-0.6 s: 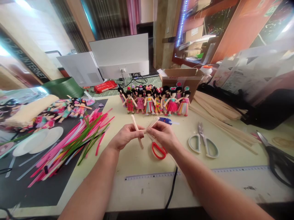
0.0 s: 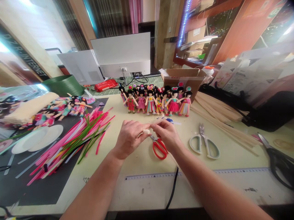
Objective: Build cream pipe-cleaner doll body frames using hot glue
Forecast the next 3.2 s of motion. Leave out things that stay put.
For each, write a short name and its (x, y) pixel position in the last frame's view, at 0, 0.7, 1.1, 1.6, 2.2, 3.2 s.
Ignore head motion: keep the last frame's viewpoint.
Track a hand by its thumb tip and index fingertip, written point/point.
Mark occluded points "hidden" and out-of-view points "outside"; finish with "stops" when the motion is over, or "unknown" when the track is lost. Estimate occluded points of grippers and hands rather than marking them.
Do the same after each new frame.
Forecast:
cream pipe-cleaner doll frame: (148, 130) (144, 134) (146, 133) (147, 128) (150, 126) (146, 128)
left hand: (150, 134)/(150, 127) (147, 132)/(149, 139) (148, 134)/(150, 136) (150, 131)/(148, 129) (134, 118)/(137, 124) (146, 126)/(144, 130)
right hand: (151, 124)/(154, 129) (146, 133)/(146, 136) (147, 131)/(147, 134) (149, 128)/(149, 130) (153, 123)/(155, 125) (149, 129)/(150, 130)

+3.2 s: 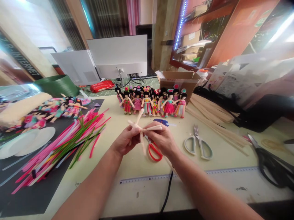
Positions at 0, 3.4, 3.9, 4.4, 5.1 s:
cream pipe-cleaner doll frame: (141, 130) hidden hidden (130, 127) (128, 121)

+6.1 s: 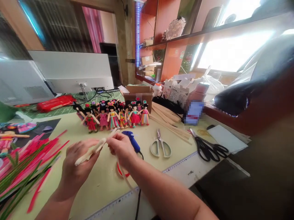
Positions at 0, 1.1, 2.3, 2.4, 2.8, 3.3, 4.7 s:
cream pipe-cleaner doll frame: (100, 145) (99, 143) (97, 142) (97, 143) (94, 141) (102, 145) (100, 144)
left hand: (100, 150)/(96, 142) (98, 145)/(98, 144) (86, 139)/(100, 152) (89, 141)/(100, 149) (96, 143)/(99, 141) (100, 148)/(104, 141) (104, 147)/(103, 144)
right hand: (106, 140)/(111, 143) (103, 139)/(105, 141) (103, 139)/(105, 142) (101, 140)/(103, 144) (103, 137)/(107, 142) (106, 138)/(110, 140) (106, 138)/(109, 141)

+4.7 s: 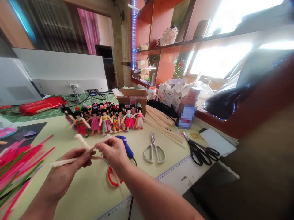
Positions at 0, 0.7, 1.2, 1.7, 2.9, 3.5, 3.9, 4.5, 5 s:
cream pipe-cleaner doll frame: (88, 152) (92, 147) (87, 152) (81, 150) (86, 150) (90, 149) (88, 146) (83, 149) (91, 152)
left hand: (92, 154)/(92, 151) (84, 149)/(77, 138) unknown
right hand: (95, 145)/(99, 148) (100, 143)/(103, 144) (90, 150)/(93, 152) (92, 148)/(95, 149) (92, 143)/(94, 145) (97, 140)/(99, 146) (98, 138)/(99, 140) (96, 141)/(99, 147) (98, 140)/(102, 145)

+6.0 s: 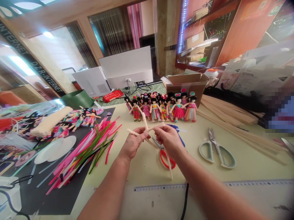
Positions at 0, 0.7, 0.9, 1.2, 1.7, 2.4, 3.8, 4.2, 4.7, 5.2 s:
cream pipe-cleaner doll frame: (147, 131) (148, 132) (148, 130) (148, 128) (144, 130) (145, 133) (146, 128) (147, 130) (152, 127) (149, 128)
left hand: (148, 132)/(149, 130) (147, 134)/(150, 130) (147, 132)/(143, 125) (142, 127)/(148, 133) (145, 131)/(145, 130) (148, 135)/(146, 129) (145, 132)/(145, 126) (148, 135)/(147, 130) (149, 132)/(153, 139) (144, 124)/(151, 134)
right hand: (154, 127)/(155, 132) (154, 129)/(156, 133) (156, 128)/(158, 131) (155, 128)/(157, 131) (151, 130)/(153, 133) (155, 128)/(157, 132) (156, 126)/(155, 128) (157, 126)/(157, 130) (161, 123)/(161, 124) (155, 128)/(155, 129)

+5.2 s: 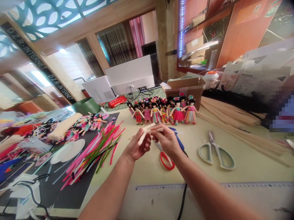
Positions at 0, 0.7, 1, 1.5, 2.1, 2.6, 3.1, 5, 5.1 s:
cream pipe-cleaner doll frame: (147, 130) (143, 133) (142, 134) (146, 131) (145, 132) (146, 132) (147, 132) (143, 138) (141, 136)
left hand: (142, 127)/(149, 136) (147, 133)/(147, 135) (149, 136)/(148, 135) (150, 134)/(151, 141) (140, 131)/(148, 132) (146, 135)/(147, 130) (147, 135)/(146, 130) (150, 139)/(147, 134) (148, 136)/(145, 133)

